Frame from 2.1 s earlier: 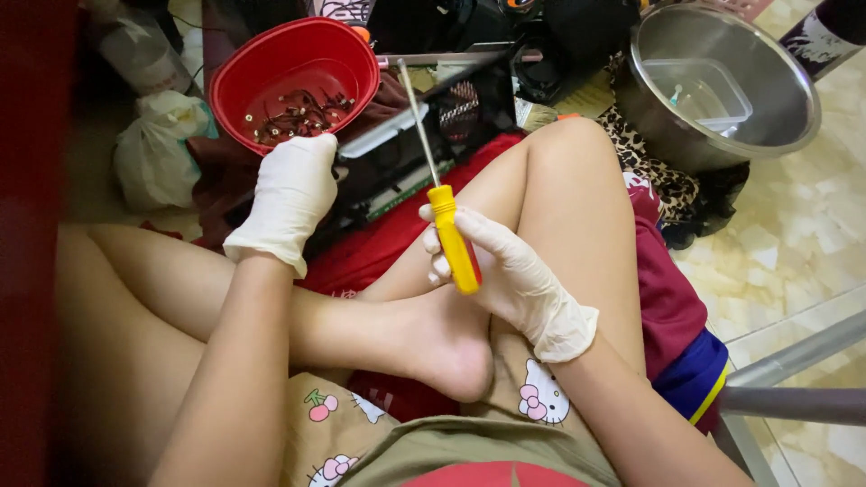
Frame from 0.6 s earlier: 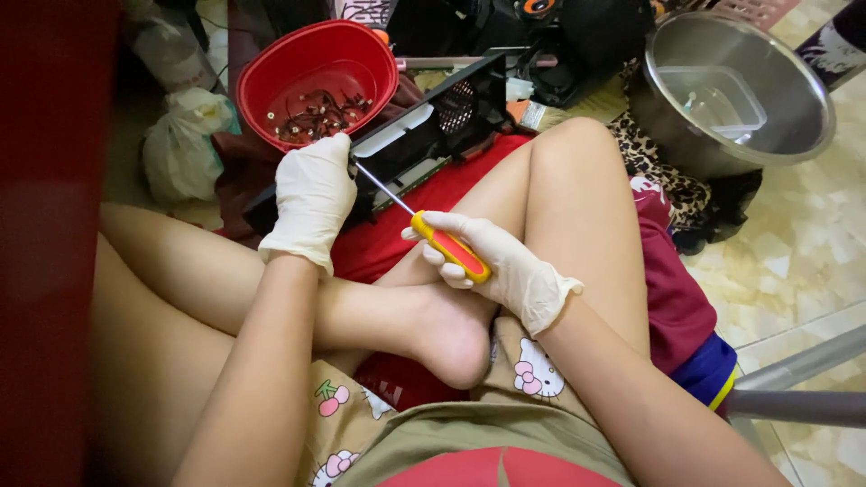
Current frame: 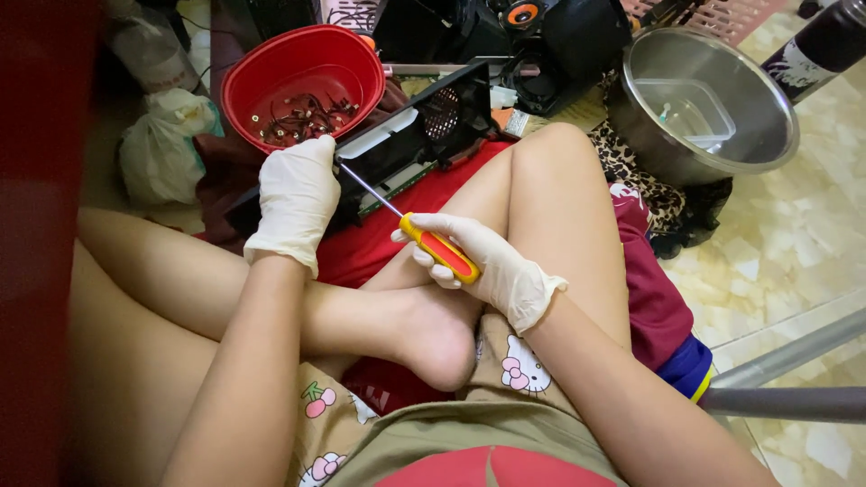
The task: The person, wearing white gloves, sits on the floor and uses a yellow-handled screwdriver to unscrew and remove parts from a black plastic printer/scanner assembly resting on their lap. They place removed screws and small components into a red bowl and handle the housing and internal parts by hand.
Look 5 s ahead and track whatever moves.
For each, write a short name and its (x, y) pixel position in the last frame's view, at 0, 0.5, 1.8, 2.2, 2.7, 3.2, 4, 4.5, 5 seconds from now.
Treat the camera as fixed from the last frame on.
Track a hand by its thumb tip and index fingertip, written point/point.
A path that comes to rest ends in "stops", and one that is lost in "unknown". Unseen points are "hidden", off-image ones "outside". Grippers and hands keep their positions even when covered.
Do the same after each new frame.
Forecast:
yellow and red screwdriver: (413, 226) (415, 222) (417, 220) (419, 216) (419, 217) (414, 215) (406, 205) (426, 224) (431, 234)
long black plastic housing: (372, 164) (372, 161) (376, 150) (375, 146) (377, 147) (371, 156) stops
left hand: (319, 162)/(326, 161) (316, 166)/(325, 161) (310, 169)/(316, 160) (305, 171)/(312, 160) (307, 174)/(314, 161) (312, 181)/(320, 166) (316, 194)/(324, 187) (326, 170)/(323, 164) (328, 171)/(328, 153)
right hand: (409, 211)/(409, 233) (412, 205)/(409, 227) (418, 206)/(413, 225) (419, 203)/(412, 216) (418, 203)/(411, 216) (409, 203)/(417, 222) (406, 237)/(420, 235) (420, 236)/(423, 230) (445, 257)/(439, 245)

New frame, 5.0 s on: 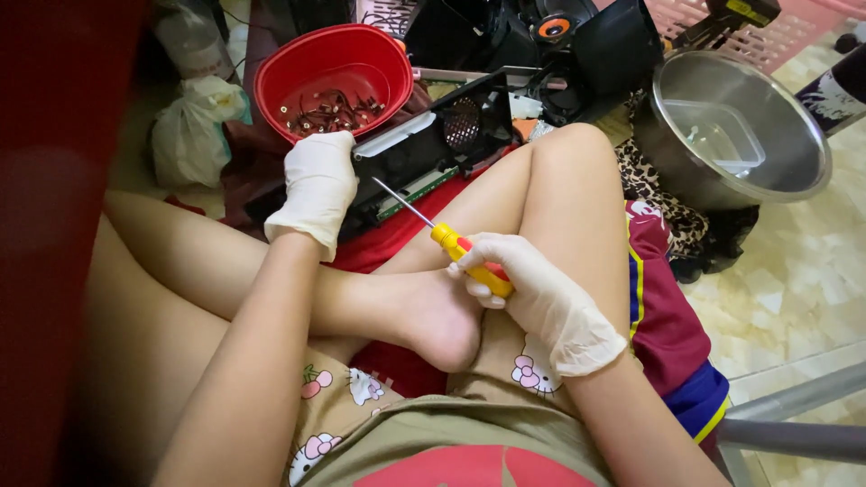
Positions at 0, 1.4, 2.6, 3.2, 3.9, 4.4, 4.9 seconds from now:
yellow and red screwdriver: (445, 237) (425, 219) (425, 219) (425, 217) (426, 216) (423, 194) (414, 178)
left hand: (349, 170)/(350, 153) (342, 149)/(342, 145) (342, 151)/(343, 146) (342, 150)/(343, 146) (342, 151)/(345, 146) (345, 156)/(348, 150) (348, 162)/(346, 153)
right hand: (457, 260)/(452, 249) (435, 227)/(429, 215) (434, 225)/(428, 216) (435, 225)/(428, 215) (435, 222)/(429, 214) (431, 211)/(423, 194) (424, 201)/(445, 161)

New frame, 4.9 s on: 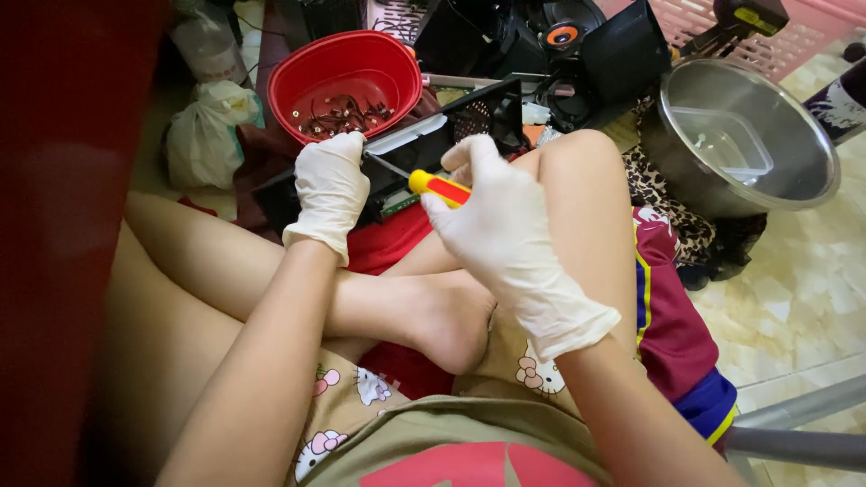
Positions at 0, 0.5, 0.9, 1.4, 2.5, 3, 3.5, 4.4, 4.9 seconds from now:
yellow and red screwdriver: (422, 181) (429, 153) (423, 147) (399, 123) (351, 88) (346, 93) (349, 90) (372, 109) (372, 107)
long black plastic housing: (405, 164) (399, 174) (401, 175) (404, 182) stops
left hand: (356, 164)/(354, 156) (361, 171)/(357, 162) (367, 177)/(358, 167) (370, 183)/(360, 165) (374, 118)/(372, 109) (375, 114)/(366, 106) (378, 95)/(361, 75) (400, 119)/(377, 91) (401, 119)/(375, 93)
right hand: (432, 205)/(453, 165) (407, 156)/(424, 142) (423, 139)/(463, 118) (404, 124)/(416, 76) (345, 75)/(349, 24) (314, 17)/(358, 8) (336, 43)/(339, 4) (368, 52)/(385, 12) (356, 38)/(406, 32)

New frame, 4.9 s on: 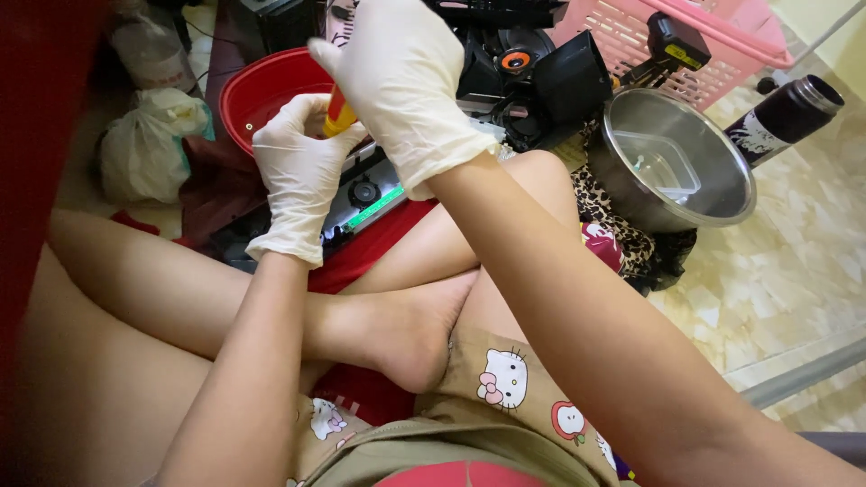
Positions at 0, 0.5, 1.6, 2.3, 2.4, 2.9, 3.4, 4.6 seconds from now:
yellow and red screwdriver: (337, 116) (335, 113) (345, 126) (339, 129) (344, 131) (348, 124) (405, 158) (428, 165)
left hand: (367, 130)/(341, 103) (362, 129)/(336, 104) (366, 136)/(343, 113) (356, 141)/(340, 120) (364, 139)/(346, 127) (241, 130)/(268, 119) (259, 154)/(274, 142) (309, 175)/(296, 160)
right hand: (322, 47)/(372, 45) (325, 40)/(381, 35) (342, 88)/(382, 83) (332, 90)/(365, 73) (332, 74)/(390, 98) (347, 107)/(368, 53) (378, 155)/(387, 151) (409, 155)/(412, 150)

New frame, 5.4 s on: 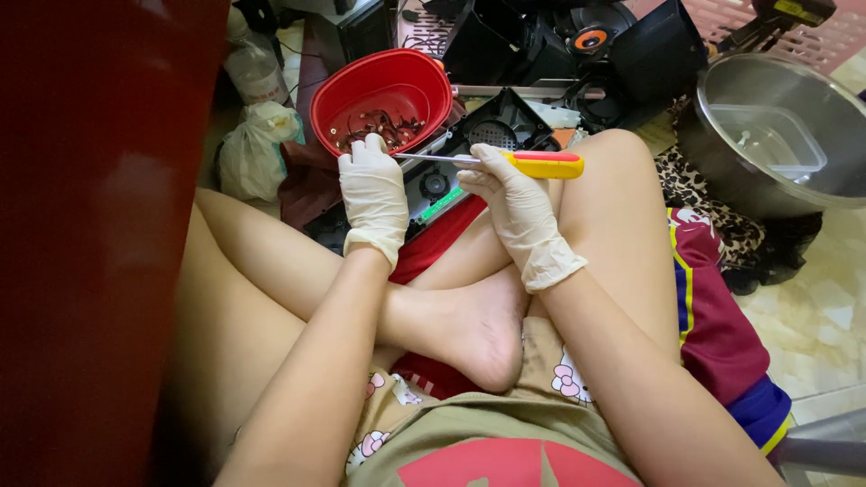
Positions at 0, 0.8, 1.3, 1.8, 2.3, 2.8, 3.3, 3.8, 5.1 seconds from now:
yellow and red screwdriver: (501, 161) (501, 161) (510, 159) (515, 157) (512, 158) (527, 161) (471, 192) (447, 229) (405, 258)
left hand: (377, 157)/(389, 159) (372, 155)/(383, 157) (372, 151)/(377, 153) (346, 147)/(338, 151) (357, 140)/(337, 110) (416, 168)/(406, 160) (392, 144)/(406, 136) (374, 166)/(346, 154) unknown
right hand: (485, 151)/(486, 148) (489, 143)/(492, 145) (504, 139)/(494, 139) (510, 137)/(497, 137) (504, 140)/(496, 140) (503, 146)/(512, 147) (438, 197)/(449, 188) (436, 234)/(431, 213) (410, 256)/(384, 235)

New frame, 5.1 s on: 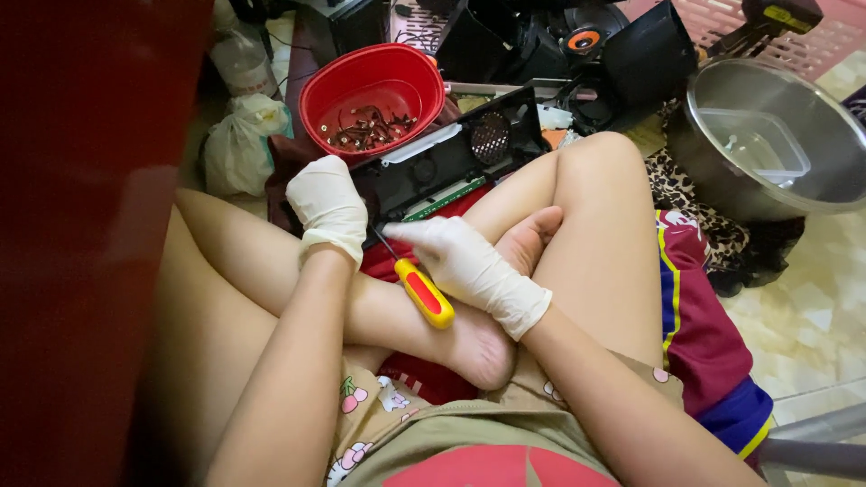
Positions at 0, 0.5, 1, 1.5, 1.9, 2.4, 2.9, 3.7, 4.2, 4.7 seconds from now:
right hand: (411, 254)/(385, 233) (424, 146)/(422, 168) (429, 145)/(427, 153) (432, 153)/(429, 163) (429, 158)/(424, 170) (427, 156)/(410, 170) (421, 164)/(412, 178) (420, 158)/(415, 172) stops

